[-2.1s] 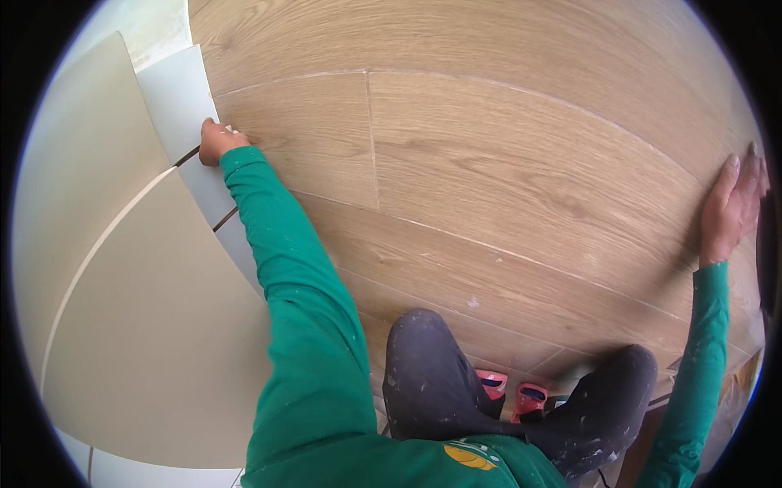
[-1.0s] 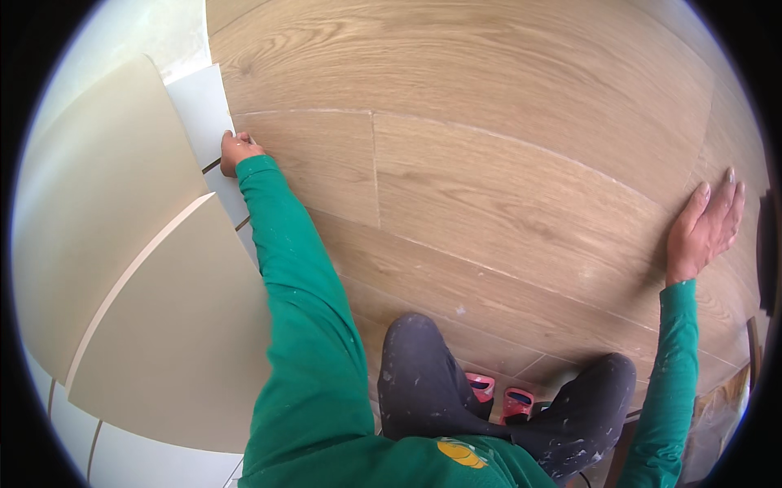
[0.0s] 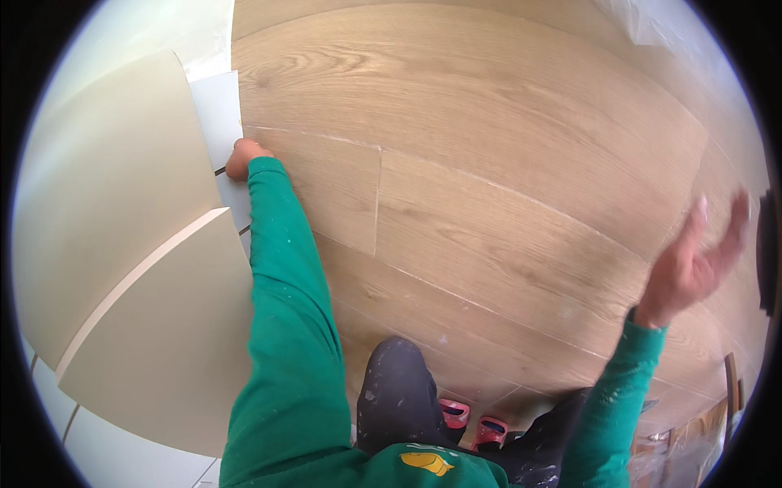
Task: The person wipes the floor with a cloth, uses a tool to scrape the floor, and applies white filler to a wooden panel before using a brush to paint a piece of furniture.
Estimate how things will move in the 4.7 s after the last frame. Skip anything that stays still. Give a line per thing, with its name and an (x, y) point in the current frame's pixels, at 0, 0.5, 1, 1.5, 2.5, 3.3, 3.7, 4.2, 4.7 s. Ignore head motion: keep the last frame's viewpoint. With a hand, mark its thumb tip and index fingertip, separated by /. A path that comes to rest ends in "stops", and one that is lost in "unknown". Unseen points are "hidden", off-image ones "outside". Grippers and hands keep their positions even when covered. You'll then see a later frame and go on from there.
crumpled masking tape scraps: (246, 147) (237, 153) hidden hidden hidden (248, 171) (251, 166) (250, 187) (256, 201)
left hand: (246, 144)/(252, 150) (247, 147)/(255, 150) (243, 146)/(251, 147) (239, 144)/(246, 148) (241, 148)/(250, 151) (254, 175)/(258, 177) (245, 165)/(258, 168) (250, 179)/(253, 184) (258, 191)/(259, 195)
right hand: (700, 194)/(733, 183) outside (440, 0)/outside outside outside outside outside outside outside

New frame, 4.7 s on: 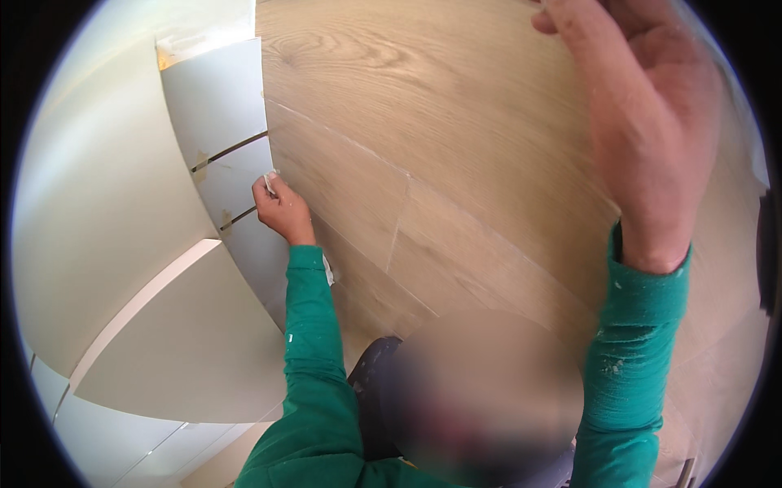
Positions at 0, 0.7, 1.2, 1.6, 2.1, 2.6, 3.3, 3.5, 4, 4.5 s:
crumpled masking tape scraps: (270, 184) (237, 181) (249, 174) (236, 166) (270, 177) (296, 175) stops
left hand: (273, 175)/(275, 177) (239, 172)/(241, 173) (220, 168)/(225, 166) (212, 158)/(219, 164) (246, 163)/(259, 166) (297, 176)/(308, 176) (301, 174)/(310, 177) stops
right hand: outside (587, 27)/outside (592, 37)/(581, 4) (588, 40)/(575, 4) (572, 71)/(560, 32) (390, 126)/(382, 99) (218, 165)/(220, 167) (213, 162)/(218, 165) (210, 170)/(206, 172) (242, 209)/(242, 205)

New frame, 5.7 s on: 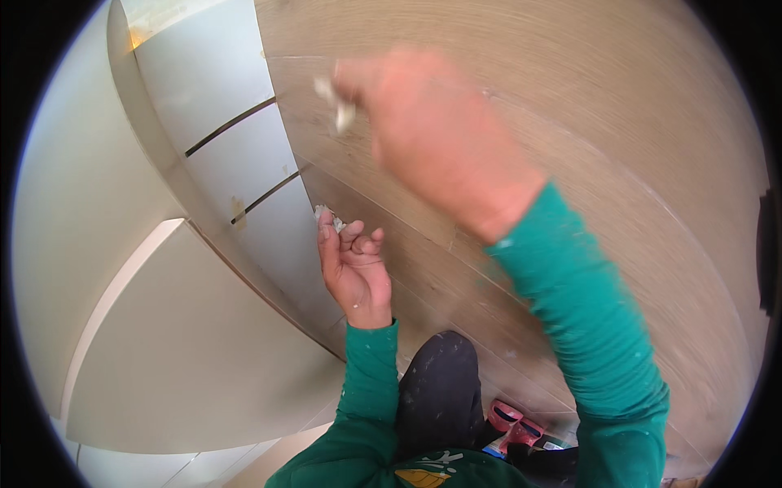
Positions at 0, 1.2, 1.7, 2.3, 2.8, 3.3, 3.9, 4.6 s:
left hand: (322, 234)/(326, 213) (248, 220)/(238, 230) (243, 227)/(247, 221) (246, 228)/(247, 226) (239, 225)/(245, 220) (248, 222)/(248, 222) (250, 224)/(251, 223) (253, 207)/(253, 208)

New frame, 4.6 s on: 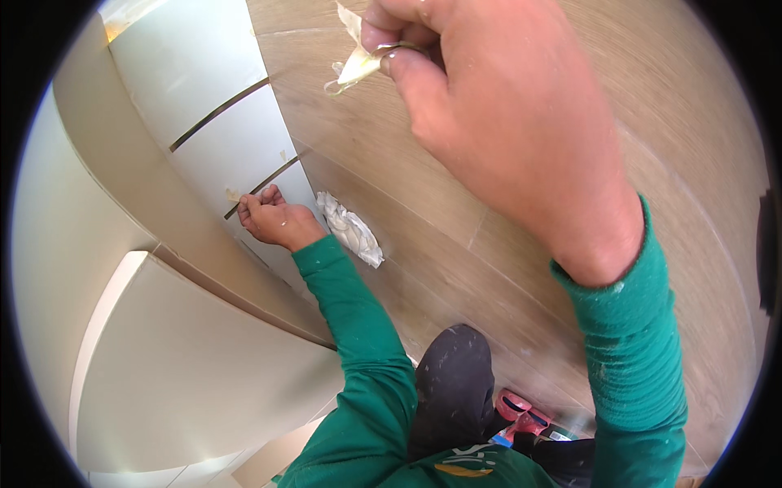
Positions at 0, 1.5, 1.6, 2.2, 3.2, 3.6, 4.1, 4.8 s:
crumpled masking tape scraps: hidden (361, 125) (360, 124) (358, 117) (355, 110) (350, 104) (357, 125) (352, 165)
left hand: (248, 197)/(248, 198) (284, 155)/(290, 151) (284, 153)/(290, 149) (282, 155)/(286, 154) (286, 156)/(288, 156) (291, 161)/(292, 165) (316, 191)/(314, 183) (362, 196)/(344, 183)

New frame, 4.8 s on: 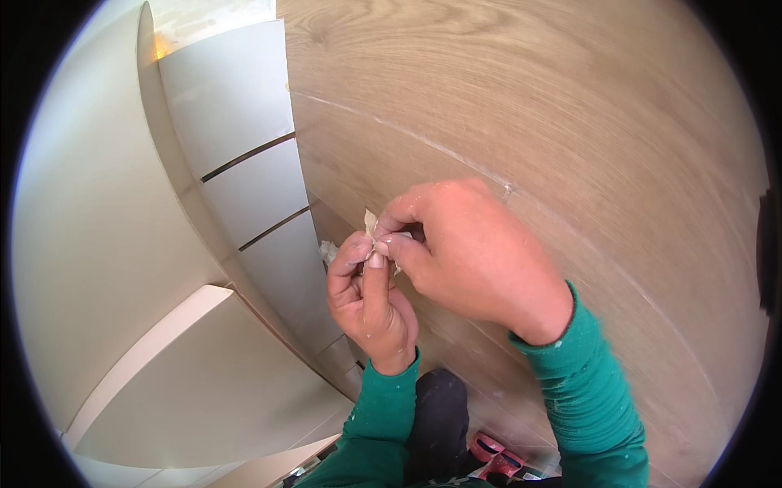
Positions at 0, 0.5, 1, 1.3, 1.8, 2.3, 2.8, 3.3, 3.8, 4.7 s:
crumpled masking tape scraps: (373, 234) (417, 248) (424, 291) (428, 283) (467, 254) (456, 354) (438, 409) (423, 449) hidden hidden
left hand: (375, 256)/(363, 245) (423, 268)/(402, 244) (461, 311)/(404, 277) (462, 284)/(410, 258) (476, 259)/(468, 240) (451, 355)/(464, 347) (374, 401)/(385, 402) (418, 452)/(416, 444) (413, 444)/(421, 441) (471, 426)/(461, 427)
right hand: (410, 246)/(407, 241) (424, 257)/(419, 243) (415, 277)/(421, 265) (402, 276)/(419, 260) (506, 365)/(512, 349) outside outside outside outside unknown

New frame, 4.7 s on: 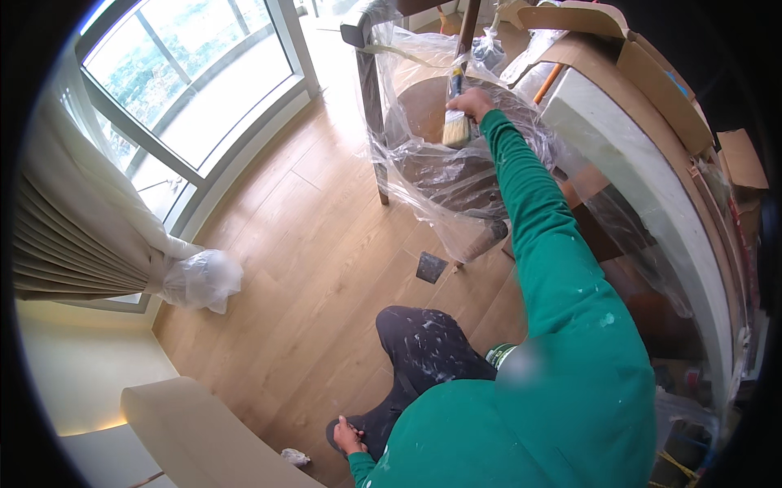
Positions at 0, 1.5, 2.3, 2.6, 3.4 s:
paintbrush with blue and yellow handle: (456, 110) (492, 102) (481, 81) (431, 77) (455, 87)
left hand: (338, 416)/(347, 424) (337, 417)/(346, 424) (398, 276)/(396, 284) (411, 136)/(404, 137) (349, 234)/(345, 237)
right hand: (449, 105)/(460, 103) (484, 102)/(487, 92) (476, 77)/(476, 71) (428, 72)/(425, 67) (458, 92)/(450, 82)

